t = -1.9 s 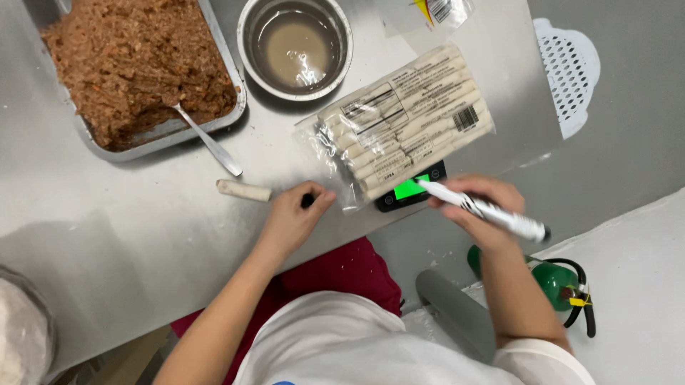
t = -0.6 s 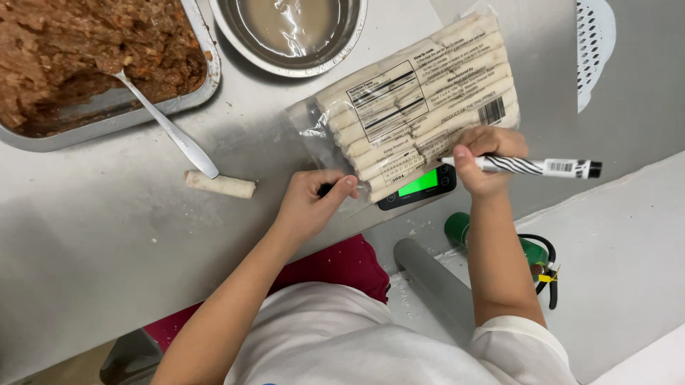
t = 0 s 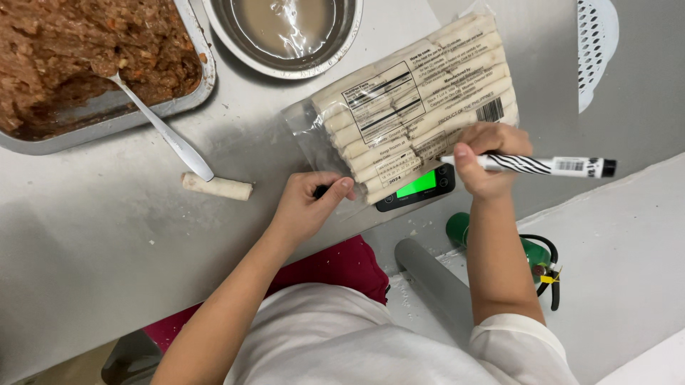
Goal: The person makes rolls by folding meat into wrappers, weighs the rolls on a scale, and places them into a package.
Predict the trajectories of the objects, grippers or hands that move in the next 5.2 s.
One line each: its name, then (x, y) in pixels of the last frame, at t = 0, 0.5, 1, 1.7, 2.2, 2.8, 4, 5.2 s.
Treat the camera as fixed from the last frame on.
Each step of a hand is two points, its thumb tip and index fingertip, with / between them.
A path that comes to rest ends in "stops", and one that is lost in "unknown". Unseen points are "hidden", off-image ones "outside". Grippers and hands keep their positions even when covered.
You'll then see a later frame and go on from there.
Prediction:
black and white marker: (531, 165) (514, 155) (510, 156) (531, 140) (549, 133) (542, 135) (427, 269) hidden
black marker cap: (320, 191) (320, 190) (319, 189) (319, 190) (320, 188) (321, 190) (335, 327) hidden
left hand: (351, 177)/(354, 197) (351, 174)/(354, 195) (351, 174)/(353, 194) (352, 176)/(355, 196) (353, 175)/(354, 195) (352, 176)/(355, 194) (342, 339)/(331, 304) (346, 176)/(332, 155)
right hand: (450, 139)/(469, 161) (434, 130)/(458, 154) (435, 132)/(454, 155) (459, 119)/(482, 141) (470, 115)/(491, 135) (472, 116)/(493, 136) (351, 321)/(353, 317) (515, 41)/(486, 48)

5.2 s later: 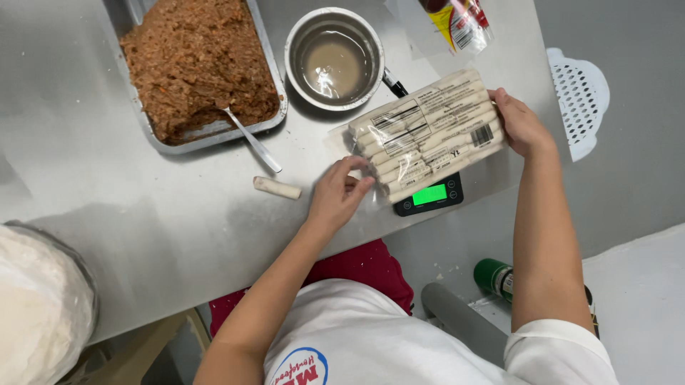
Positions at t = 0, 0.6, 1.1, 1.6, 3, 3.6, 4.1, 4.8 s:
clear package of rolls: (424, 136) (421, 153) outside outside outside stops
small finished roll: (277, 188) (277, 188) (277, 188) hidden (449, 134) stops
metal tray of ground meat: (196, 62) (196, 62) (196, 62) (196, 62) (196, 62) (179, 53) (157, 86) (158, 87)
metal fork: (253, 140) (253, 140) (253, 140) (253, 140) (253, 140) (241, 115) (210, 75) (194, 96)
left hand: (371, 175)/(361, 164) (363, 172)/(358, 200) outside outside (291, 224)/(291, 206) (89, 89)/(130, 101) (75, 192)/(102, 150) (82, 188)/(80, 143)
right hand: (487, 84)/(472, 92) (477, 103)/(471, 102) (147, 212)/(125, 232) outside (445, 142)/(454, 129) (292, 147)/(269, 124) (266, 119)/(236, 95) (241, 103)/(213, 91)

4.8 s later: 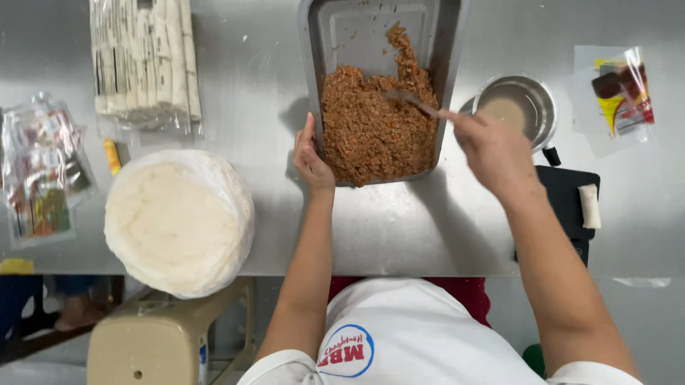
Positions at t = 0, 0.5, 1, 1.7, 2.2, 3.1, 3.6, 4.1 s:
metal fork: (423, 107) (439, 88) (439, 129) stops
stack of round wrappers: (179, 222) (179, 222) (179, 222) (196, 224) (174, 226) (170, 212) (197, 230) (184, 234)
left hand: (299, 147)/(307, 114) (310, 98)/(318, 90) (212, 241)/(201, 225) (180, 155)/(187, 153) (213, 255)/(193, 220) (200, 249)/(195, 241) (157, 225)/(163, 205) (204, 252)/(186, 225)
right hand: (458, 123)/(440, 108) (483, 123)/(463, 99) (409, 171)/(401, 156) (198, 177)/(184, 156) (232, 179)/(233, 178) (341, 265)/(330, 265) (249, 265)/(237, 253) (285, 261)/(275, 255)

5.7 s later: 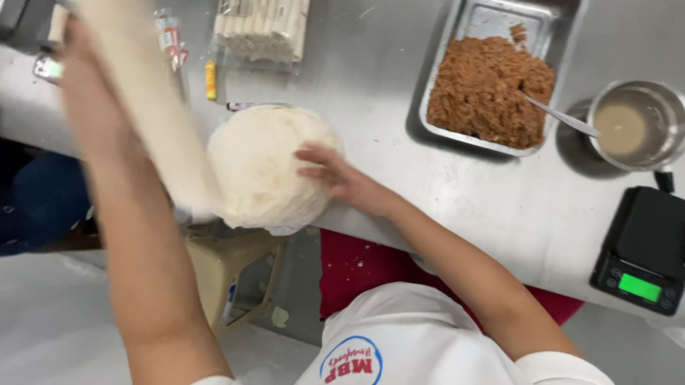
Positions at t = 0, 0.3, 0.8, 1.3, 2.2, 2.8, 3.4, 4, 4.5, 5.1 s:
thin round wrapper: (150, 102) (449, 225) (443, 210) (435, 203) (436, 208) (443, 243) (432, 195) (434, 188) (430, 186) (468, 238)
thin round wrapper: hidden hidden hidden hidden hidden (433, 186) (340, 186) (263, 167) stops
left hand: (72, 35)/(96, 33) (459, 286)/(455, 264) (411, 190)/(399, 168) (483, 266)/(471, 241) (462, 235)/(473, 219) (447, 206)/(451, 197) (306, 167)/(292, 167) (479, 256)/(470, 222) (481, 229)/(472, 207) (449, 207)/(459, 199)
right hand: (331, 198)/(299, 165) (518, 202)/(454, 186) (490, 235)/(491, 227) (475, 259)/(482, 234) (479, 240)/(481, 232) (487, 237)/(473, 215) (477, 184)/(477, 194) (467, 240)/(471, 226) (481, 228)/(481, 230) (507, 230)/(499, 209)

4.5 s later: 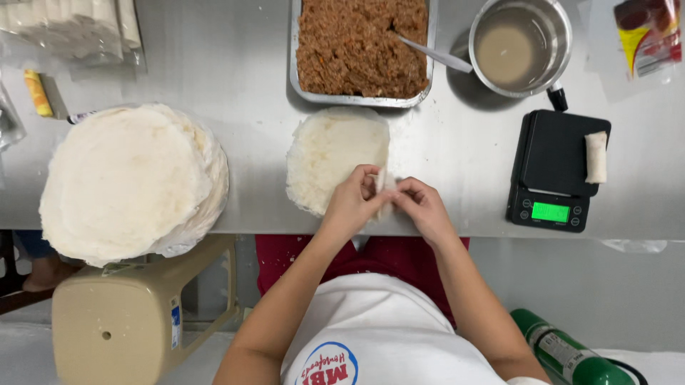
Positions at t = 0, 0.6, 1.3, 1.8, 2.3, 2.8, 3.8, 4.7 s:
metal fork: (433, 53) (433, 53) (433, 53) (433, 53) (421, 60) (437, 36) (429, 88) (387, 203)
thin round wrapper: (337, 160) (384, 206) (386, 179) (369, 185) (377, 184) (377, 184) (377, 184) (373, 175)
thin round wrapper: hidden (353, 173) (320, 186) (124, 183) (127, 195) stops
left hand: (388, 197)/(378, 174) (352, 181)/(363, 170) (298, 171)/(293, 173) (66, 178)/(45, 178) (348, 131)/(347, 134) (353, 114)/(339, 111) (348, 196)/(345, 188) (356, 229)/(353, 218)
right hand: (396, 193)/(397, 195) (415, 192)/(405, 171) (418, 165)/(415, 167) (418, 155)/(416, 146) (439, 88)/(444, 73) (490, 66)/(482, 60) (469, 127)/(454, 110) (422, 223)/(402, 207)

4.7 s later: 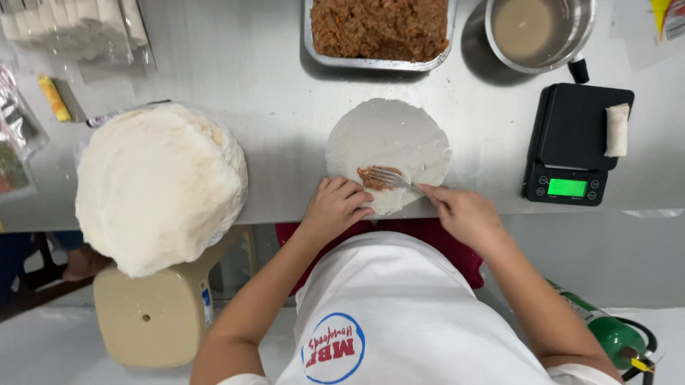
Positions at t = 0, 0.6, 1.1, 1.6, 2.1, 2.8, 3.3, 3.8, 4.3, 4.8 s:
metal fork: (405, 184) (455, 59) (470, 76) stops
thin round wrapper: (387, 155) (386, 152) (388, 142) (388, 143) (400, 143) (384, 136) (380, 137) (380, 180) (380, 177) (379, 167)
left hand: (374, 211)/(369, 199) (373, 195)/(366, 193) (371, 171)/(371, 157) (341, 162)/(343, 155) (384, 167)/(397, 171) (389, 178)/(394, 159) (375, 163)/(385, 157) (381, 213)/(387, 201) (382, 205)/(383, 192) (373, 186)/(367, 183)
right hand: (440, 203)/(419, 188) (476, 95)/(468, 86) (379, 174)/(375, 161) (356, 167)/(352, 161) (422, 182)/(422, 163) (416, 161)/(423, 115) (560, 64)/(534, 35) (390, 208)/(377, 162) (388, 207)/(388, 196) (381, 185)/(381, 179)

